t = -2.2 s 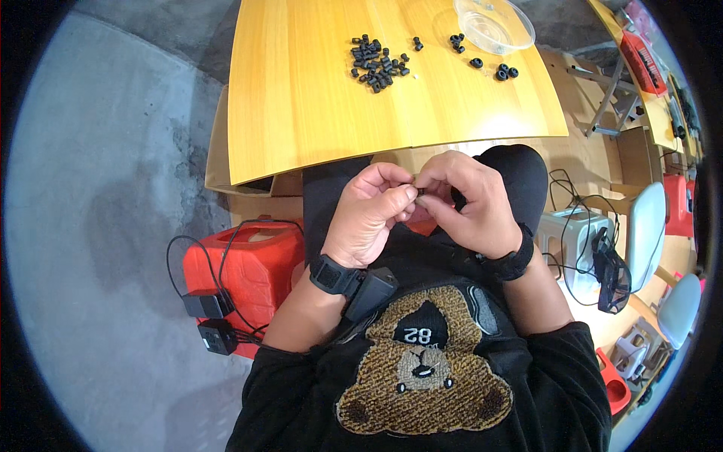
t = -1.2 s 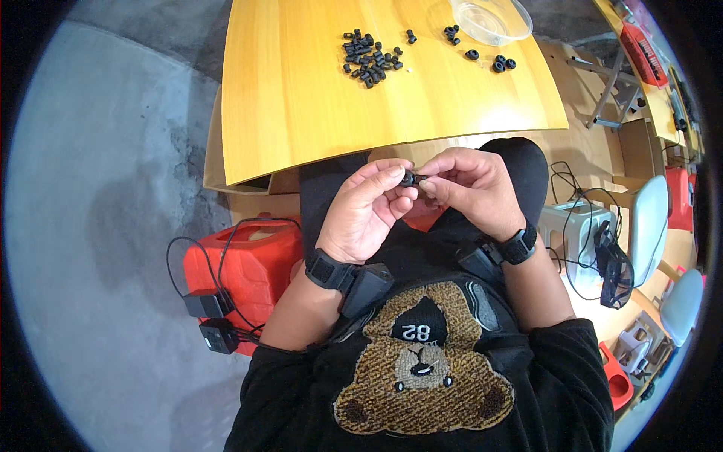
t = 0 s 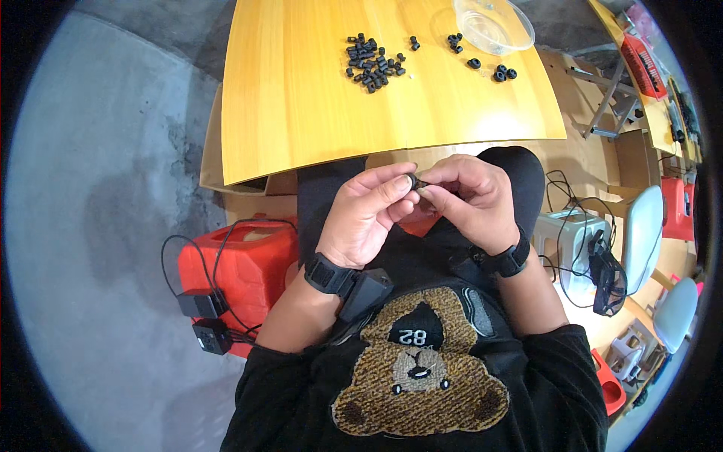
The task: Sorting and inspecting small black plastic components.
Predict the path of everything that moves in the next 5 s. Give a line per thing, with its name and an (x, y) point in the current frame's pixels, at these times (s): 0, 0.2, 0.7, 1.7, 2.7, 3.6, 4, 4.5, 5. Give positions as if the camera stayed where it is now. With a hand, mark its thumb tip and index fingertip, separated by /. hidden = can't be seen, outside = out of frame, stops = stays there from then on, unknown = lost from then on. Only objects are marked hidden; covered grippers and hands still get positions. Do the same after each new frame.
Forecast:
black plastic round cap: (411, 181) (410, 184) (413, 186) (421, 211) (416, 211) (403, 199) (404, 214) (401, 204) (402, 207)
left hand: (397, 181)/(408, 168) (402, 184)/(408, 167) (404, 190)/(406, 171) (414, 210)/(403, 178) (414, 211)/(407, 183) (402, 196)/(396, 175) (402, 205)/(404, 178) (394, 199)/(393, 177) (397, 203)/(402, 174)
right hand: (430, 192)/(427, 183) (428, 194)/(429, 182) (431, 205)/(432, 195) (428, 236)/(408, 200) (421, 238)/(403, 208) (407, 222)/(394, 201) (409, 229)/(386, 193) (404, 219)/(392, 193) (408, 220)/(386, 191)

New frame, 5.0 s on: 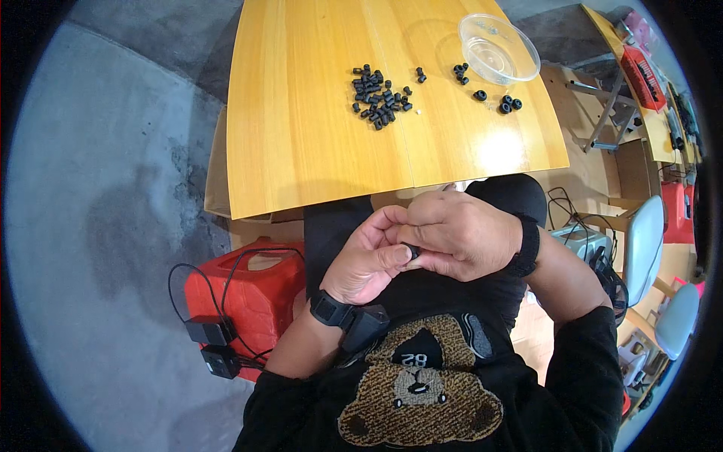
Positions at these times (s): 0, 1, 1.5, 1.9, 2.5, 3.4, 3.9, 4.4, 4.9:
black plastic round cap: (411, 251) (411, 259) (404, 229) (404, 221) (383, 226) (380, 206) (395, 210) (413, 221) (414, 240)
left hand: (406, 246)/(410, 215) (402, 255)/(399, 220) (392, 229)/(394, 202) (391, 216)/(393, 191) (368, 222)/(383, 200) (364, 195)/(402, 188) (376, 208)/(400, 196) (418, 234)/(430, 216) (405, 246)/(418, 222)
right hand: (417, 264)/(396, 236) (419, 275)/(397, 245) (409, 250)/(389, 219) (410, 238)/(389, 202) (387, 246)/(378, 207) (403, 220)/(394, 190) (411, 218)/(403, 190) (393, 278)/(385, 150) (380, 247)/(376, 225)

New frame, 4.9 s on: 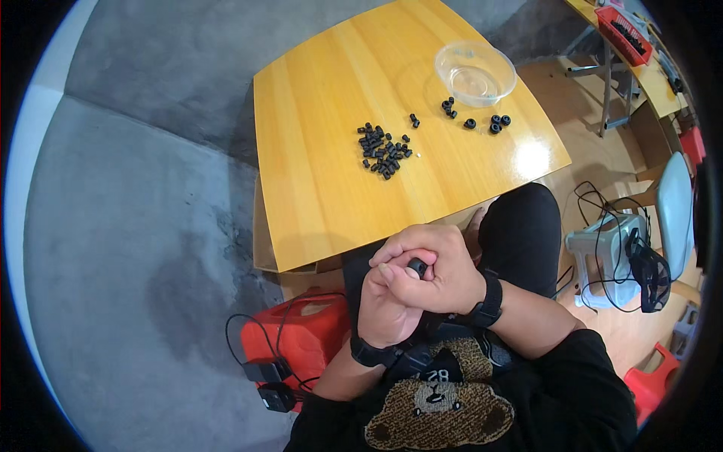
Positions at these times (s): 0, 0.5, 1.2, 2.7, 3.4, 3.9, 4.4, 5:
black plastic round cap: (417, 268) (398, 267) (266, 271) hidden hidden hidden hidden hidden
black plastic round cap: (446, 105) (446, 105) (446, 105) (446, 105) (438, 140) (443, 148) hidden hidden
left hand: (408, 273)/(419, 253) (373, 266)/(404, 250) (257, 274)/(267, 264) (341, 201)/(342, 193) (343, 203)/(344, 195) (342, 202)/(343, 193) (413, 221)/(417, 210) (391, 228)/(392, 218)
right hand: (387, 277)/(384, 260) (409, 280)/(392, 250) (431, 255)/(422, 243) (458, 124)/(463, 128) (451, 153)/(453, 146) (452, 151)/(449, 143) (422, 234)/(413, 217) (487, 144)/(487, 135)

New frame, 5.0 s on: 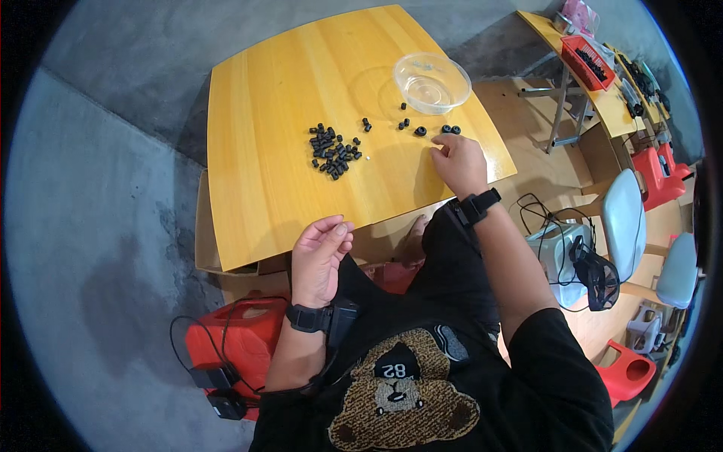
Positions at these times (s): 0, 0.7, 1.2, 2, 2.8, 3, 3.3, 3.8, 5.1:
black plastic round cap: hidden (351, 236) (374, 265) (356, 260) (354, 247) (348, 250) (341, 253) (352, 252) (388, 278)
tiny metal spring: hidden hidden (391, 253) (420, 235) (436, 222) (432, 223) (429, 225) (429, 229) (397, 278)
left hand: (338, 228)/(339, 219) (346, 238)/(351, 224) (363, 263)/(371, 245) (346, 260)/(350, 244) (345, 245)/(350, 237) (340, 248)/(344, 239) (333, 249)/(338, 243) (343, 250)/(347, 240) (377, 275)/(385, 258)
right hand: (436, 152)/(436, 144) (408, 194)/(411, 192) (400, 259)/(396, 249) (427, 240)/(424, 231) (445, 223)/(439, 217) (440, 225)/(435, 219) (437, 228)/(432, 220) (438, 231)/(433, 223) (406, 279)/(405, 271)

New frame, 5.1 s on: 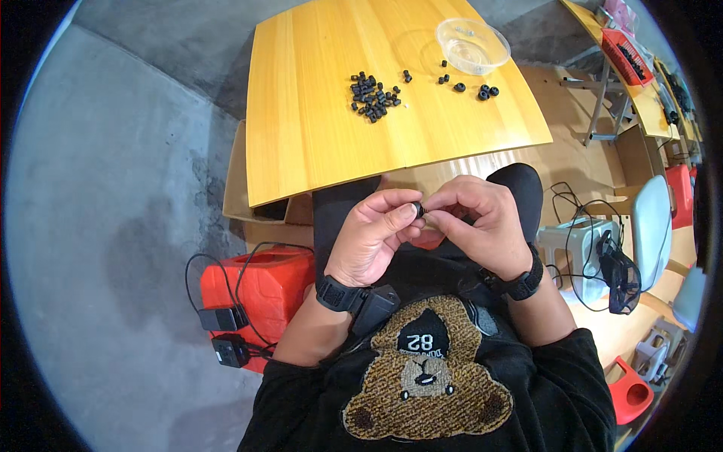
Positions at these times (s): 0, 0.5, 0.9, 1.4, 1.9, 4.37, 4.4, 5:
black plastic round cap: (417, 210) (421, 215) (416, 206) (399, 204) (373, 189) (411, 207) (412, 208) (419, 208)
tiny metal spring: (426, 212) (426, 215) (414, 210) (401, 204) (374, 189) hidden hidden hidden
small black cylindrical insert: (406, 73) (406, 73) (406, 73) (406, 73) (406, 73) (431, 200) stops
left hand: (405, 209)/(415, 194) (408, 210)/(413, 198) (407, 203)/(409, 195) (391, 198)/(395, 192) (364, 184)/(369, 180) (404, 193)/(410, 195) (405, 193)/(410, 195) (416, 201)/(419, 202)
right hand: (435, 215)/(434, 206) (432, 215)/(429, 203) (420, 210)/(421, 197) (419, 195)/(420, 188) (449, 136)/(452, 135) (434, 210)/(438, 201) stops

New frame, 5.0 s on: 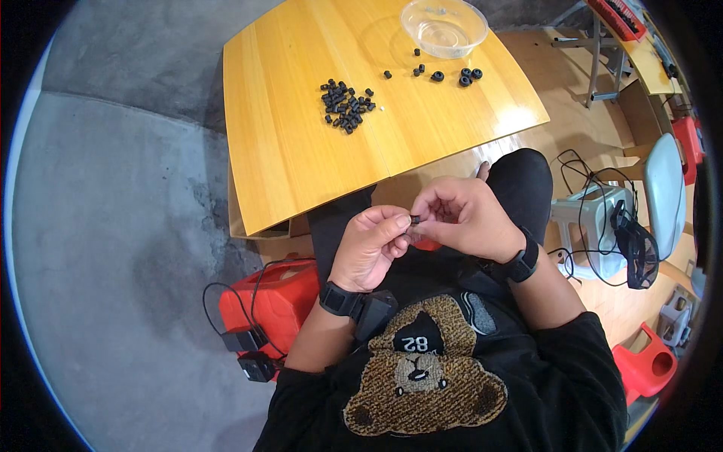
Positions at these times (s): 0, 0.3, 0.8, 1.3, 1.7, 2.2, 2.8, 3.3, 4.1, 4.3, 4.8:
small black cylindrical insert: (416, 219) (414, 215) (412, 210) (412, 210) (410, 214) (422, 215) (423, 215) (419, 220) (409, 234) (411, 232) (418, 220)
left hand: (401, 216)/(406, 216) (399, 215)/(406, 212) (398, 212)/(403, 205) (398, 214)/(402, 205) (396, 214)/(402, 208) (391, 212)/(404, 198) (397, 214)/(408, 200) (402, 217)/(410, 204) (401, 228)/(398, 215) (396, 227)/(398, 212) (394, 218)/(402, 201)
right hand: (423, 226)/(423, 219) (420, 222)/(418, 216) (421, 218)/(421, 212) (424, 208)/(422, 206) (418, 220)/(420, 212) (426, 224)/(428, 210) (429, 223)/(429, 211) (429, 225)/(429, 215) (419, 236)/(415, 223) (422, 233)/(420, 221) (425, 225)/(425, 215)

